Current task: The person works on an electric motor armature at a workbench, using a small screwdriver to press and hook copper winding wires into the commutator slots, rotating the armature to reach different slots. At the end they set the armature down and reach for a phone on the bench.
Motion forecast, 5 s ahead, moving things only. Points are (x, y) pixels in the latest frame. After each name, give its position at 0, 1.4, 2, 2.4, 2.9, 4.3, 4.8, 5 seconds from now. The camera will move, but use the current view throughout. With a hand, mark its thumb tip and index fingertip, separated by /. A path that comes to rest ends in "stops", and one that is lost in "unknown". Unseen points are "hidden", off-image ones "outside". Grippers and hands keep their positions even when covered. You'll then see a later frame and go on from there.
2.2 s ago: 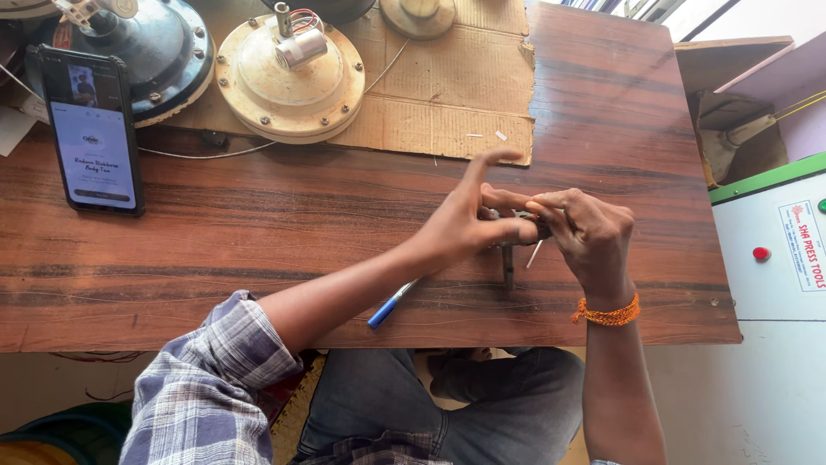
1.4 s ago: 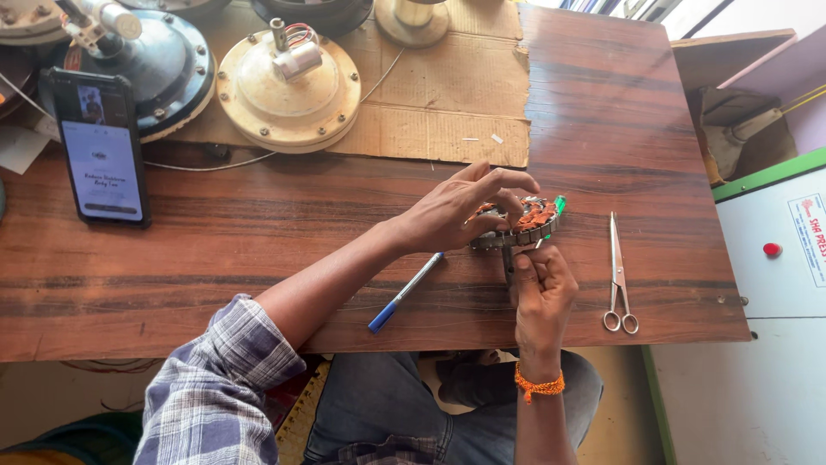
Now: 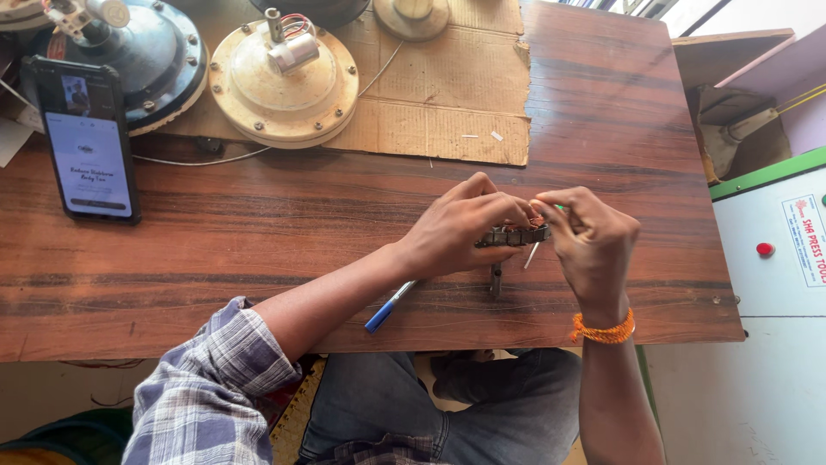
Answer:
left hand: (521, 256)/(524, 216) (522, 248)/(521, 220) (520, 239)/(509, 177) (513, 225)/(510, 158) (490, 222)/(527, 169) (527, 221)/(500, 143) (505, 233)/(538, 182) (508, 243)/(531, 192)
right hand: (541, 199)/(543, 193) (565, 238)/(572, 235) (523, 208)/(531, 203) (514, 203)/(529, 201) (494, 250)/(493, 261) (524, 191)/(533, 192) (515, 250)/(519, 260) (513, 252)/(512, 257)

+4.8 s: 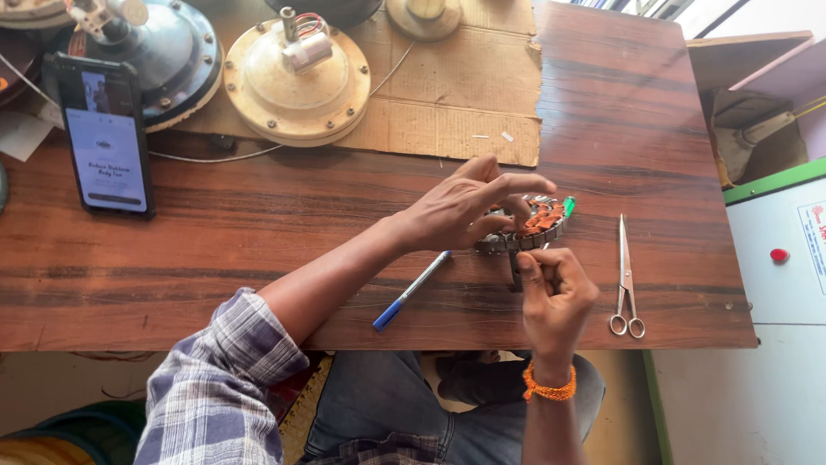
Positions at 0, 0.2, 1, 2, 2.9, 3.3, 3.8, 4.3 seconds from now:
left hand: (514, 235)/(549, 184) (518, 245)/(541, 194) (506, 244)/(531, 210) (508, 219)/(537, 141) (522, 247)/(525, 219) (536, 235)/(525, 158) (523, 225)/(549, 149) (539, 260)/(559, 183)
right hand: (524, 251)/(527, 262) (521, 254)/(520, 258) (559, 213)/(564, 208) (505, 239)/(511, 249) (555, 232)/(568, 233) (542, 189)/(547, 187) (531, 224)/(539, 229) (537, 258)/(538, 264)

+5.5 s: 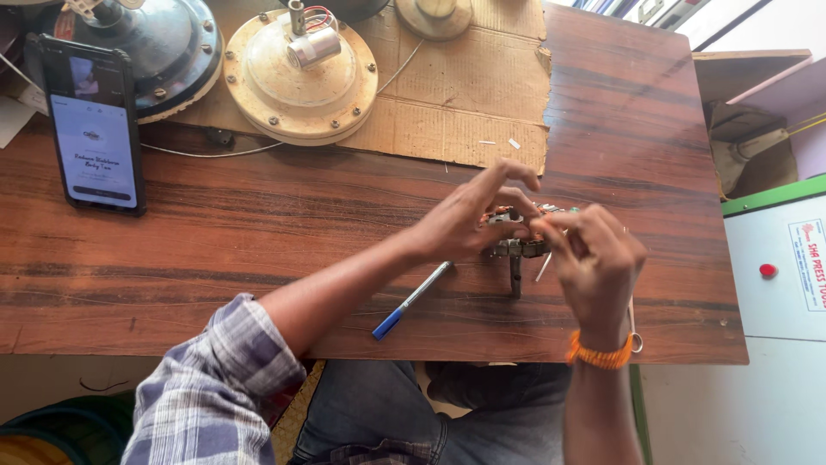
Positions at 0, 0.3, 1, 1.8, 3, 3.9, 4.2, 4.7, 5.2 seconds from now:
left hand: (527, 231)/(529, 181) (509, 233)/(532, 199) (516, 258)/(527, 227) (536, 231)/(522, 155) (508, 254)/(529, 221) (527, 226)/(513, 161) (511, 227)/(541, 159) (494, 222)/(526, 182) (520, 264)/(541, 211)
right hand: (538, 216)/(547, 216) (517, 258)/(523, 271) (573, 247)/(582, 244) (531, 205)/(547, 208) (574, 250)/(583, 248) (523, 205)/(540, 207) (516, 238)/(525, 243) (494, 252)/(494, 261) (517, 261)/(517, 254)

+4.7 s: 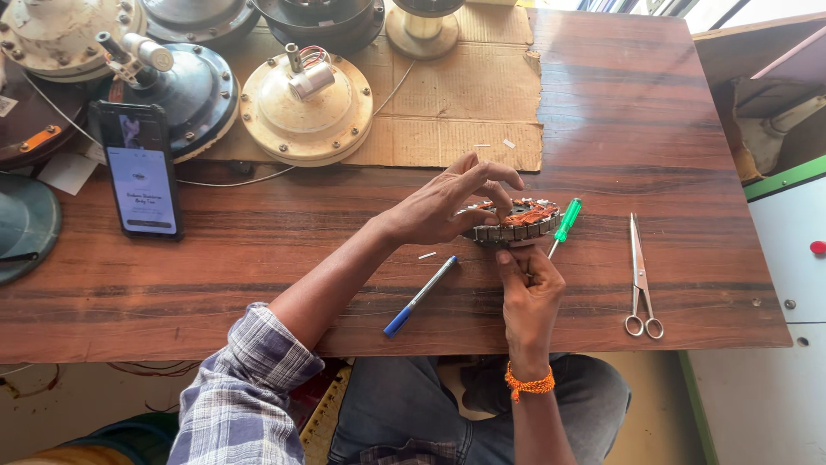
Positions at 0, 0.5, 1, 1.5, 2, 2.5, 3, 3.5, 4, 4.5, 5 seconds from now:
copper-wound motor armature with shaft: (511, 225) (520, 225) (520, 227) (523, 234) (517, 224) (530, 224) (526, 231) (527, 232) (526, 233) (523, 226) (514, 208)
left hand: (495, 222)/(519, 179) (523, 259)/(536, 206) (526, 247)/(520, 222) (529, 230)/(520, 166) (512, 235)/(524, 162) (533, 246)/(531, 218) (532, 250)/(529, 218) (537, 218)/(493, 143) (536, 225)/(509, 134) (508, 235)/(542, 163) (418, 181)/(418, 162)
right hand: (501, 251)/(502, 260) (527, 259)/(528, 253) (553, 220)/(561, 218) (529, 197)/(535, 192) (518, 256)/(522, 269) (579, 235)/(585, 231) (542, 206)/(544, 200) (522, 199)/(539, 199) (521, 196)/(530, 194) (526, 256)/(533, 267) (534, 256)/(540, 265)

